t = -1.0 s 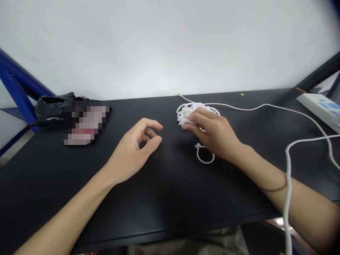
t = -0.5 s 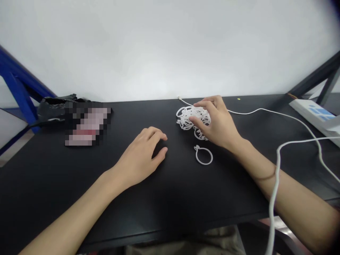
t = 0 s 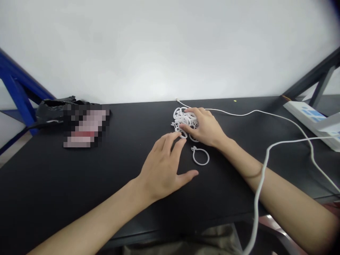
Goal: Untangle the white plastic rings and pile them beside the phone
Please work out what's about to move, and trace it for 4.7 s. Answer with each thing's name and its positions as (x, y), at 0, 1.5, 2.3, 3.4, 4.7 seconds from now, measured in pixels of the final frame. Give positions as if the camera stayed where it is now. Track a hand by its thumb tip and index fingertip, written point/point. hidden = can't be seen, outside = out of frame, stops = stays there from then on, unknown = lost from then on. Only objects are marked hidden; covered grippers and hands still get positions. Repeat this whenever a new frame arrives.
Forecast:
tangled bunch of white plastic rings: (185, 121) (200, 127) (207, 128) (192, 132) (186, 139)
white plastic ring: (200, 157) (195, 145) (192, 143) stops
left hand: (196, 170)/(188, 142) (194, 144)/(192, 119) (190, 142)/(188, 124) (189, 138)/(185, 132) (178, 130)/(175, 130)
right hand: (181, 126)/(185, 112) (204, 106)/(198, 110) (236, 90)/(211, 106) (194, 120)/(194, 124) (184, 124)/(185, 126)

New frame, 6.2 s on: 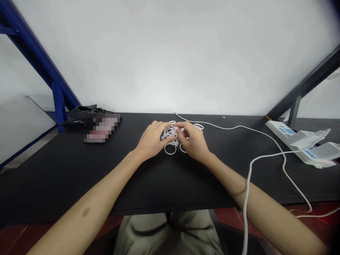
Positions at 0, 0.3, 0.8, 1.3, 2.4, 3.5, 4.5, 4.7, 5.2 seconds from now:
white plastic ring: (172, 132) (171, 132) (170, 130) (142, 126) (138, 128) stops
left hand: (175, 136)/(172, 126) (176, 137)/(172, 127) (174, 134)/(170, 125) (145, 125)/(140, 115) (169, 131)/(175, 129) (171, 132)/(174, 129) (175, 136)/(176, 127) stops
right hand: (177, 130)/(174, 126) (177, 130)/(174, 129) (177, 131)/(174, 124) (175, 144)/(175, 142) (175, 132)/(173, 129) (175, 131)/(172, 130) (177, 128)/(175, 128) stops

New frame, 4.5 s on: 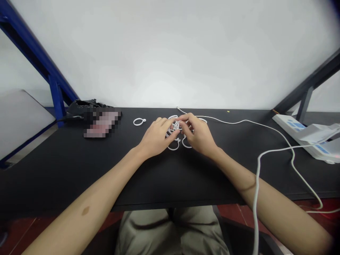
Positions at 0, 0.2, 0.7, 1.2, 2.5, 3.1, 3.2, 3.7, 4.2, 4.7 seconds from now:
white plastic ring: (175, 127) (175, 127) (175, 127) (147, 121) (139, 120) stops
white plastic ring: (173, 145) (173, 145) (173, 145) (174, 145) (171, 127) (170, 123) (169, 124) (157, 115) (145, 119) (135, 122)
left hand: (177, 130)/(178, 121) (177, 131)/(177, 120) (178, 131)/(178, 121) (147, 124)/(147, 118) (169, 122)/(171, 126) (175, 131)/(174, 119) (174, 131)/(174, 119) (163, 121)/(161, 111) (143, 121)/(144, 118) (173, 129)/(178, 120)
right hand: (180, 122)/(177, 122) (180, 123)/(177, 122) (181, 123)/(177, 121) (182, 142)/(177, 140) (178, 127)/(175, 125) (179, 126)/(176, 123) (179, 127)/(175, 124) (173, 131)/(172, 119) (176, 132)/(176, 132) (172, 136)/(172, 136)

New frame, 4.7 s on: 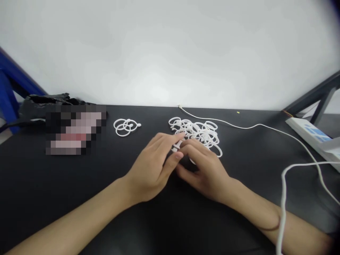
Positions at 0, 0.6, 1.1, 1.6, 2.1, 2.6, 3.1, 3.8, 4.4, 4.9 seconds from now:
white plastic ring: (177, 147) (176, 145) (172, 151) (170, 149) (135, 124) (134, 127) (133, 130) stops
white plastic ring: hidden hidden hidden hidden (178, 148) (178, 147) (174, 151) (173, 148) (172, 156) (174, 155)
left hand: (180, 152)/(186, 136) (177, 150)/(184, 129) (180, 155)/(185, 137) (177, 151)/(182, 137) (135, 128)/(136, 120) (160, 140)/(168, 126) (174, 151)/(174, 151) (171, 140)/(174, 141) (180, 151)/(180, 141) (185, 162)/(182, 142)
right hand: (177, 160)/(178, 163) (184, 155)/(182, 143) (185, 151)/(180, 151) (182, 148)/(180, 140) (179, 154)/(175, 151) (183, 148)/(176, 146) (182, 150)/(175, 150) (181, 151)/(184, 147) (183, 147)/(184, 149) (184, 147)/(187, 151)

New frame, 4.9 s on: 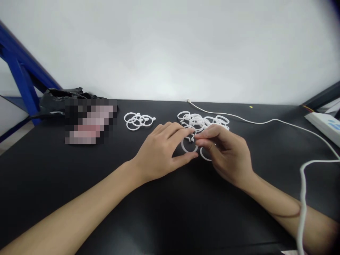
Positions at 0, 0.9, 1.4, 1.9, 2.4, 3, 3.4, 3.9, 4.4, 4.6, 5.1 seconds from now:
white plastic ring: (190, 144) (150, 116) (151, 118) (151, 118) (151, 118) (151, 118) (151, 118) (153, 117) (147, 114) (146, 115) (142, 115)
white plastic ring: hidden (189, 136) (189, 134) (191, 136) (190, 134) (153, 114) (154, 114) (150, 113) (145, 111) (144, 111) (141, 113)
white plastic ring: hidden hidden hidden hidden hidden (179, 130) (183, 134) (184, 137) (185, 136) (185, 133) (185, 132)
left hand: (197, 153)/(194, 134) (153, 123)/(156, 109) (183, 136)/(184, 136) (187, 141)/(189, 144) (186, 139)/(188, 142) (153, 121)/(155, 120) (154, 123)/(156, 122) (153, 122)/(151, 120) (153, 120)/(146, 109) (164, 125)/(168, 115) (187, 138)/(186, 124)
right hand: (197, 139)/(200, 142) (192, 142)/(188, 142) (197, 138)/(189, 136) (197, 134)/(199, 135) (196, 134)/(197, 126) (191, 145)/(185, 137) (190, 143)/(188, 139) (191, 144)/(190, 143) (192, 141)/(189, 142) stops

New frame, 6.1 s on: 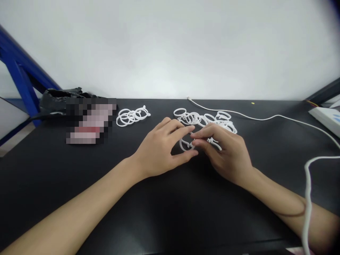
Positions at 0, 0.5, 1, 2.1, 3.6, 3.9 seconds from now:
white plastic ring: (187, 142) (187, 143) (188, 144) (144, 122) hidden hidden
white plastic ring: hidden hidden hidden (184, 135) (171, 123) (152, 117)
left hand: (196, 150)/(195, 128) (195, 150)/(192, 130) (197, 152)/(194, 135) (189, 148)/(190, 127) (174, 127)/(172, 114) (150, 122)/(152, 107)
right hand: (195, 140)/(197, 142) (196, 136)/(197, 140) (196, 138)/(197, 143) (193, 139)/(189, 138) (193, 134)/(192, 115) (192, 134)/(188, 125)

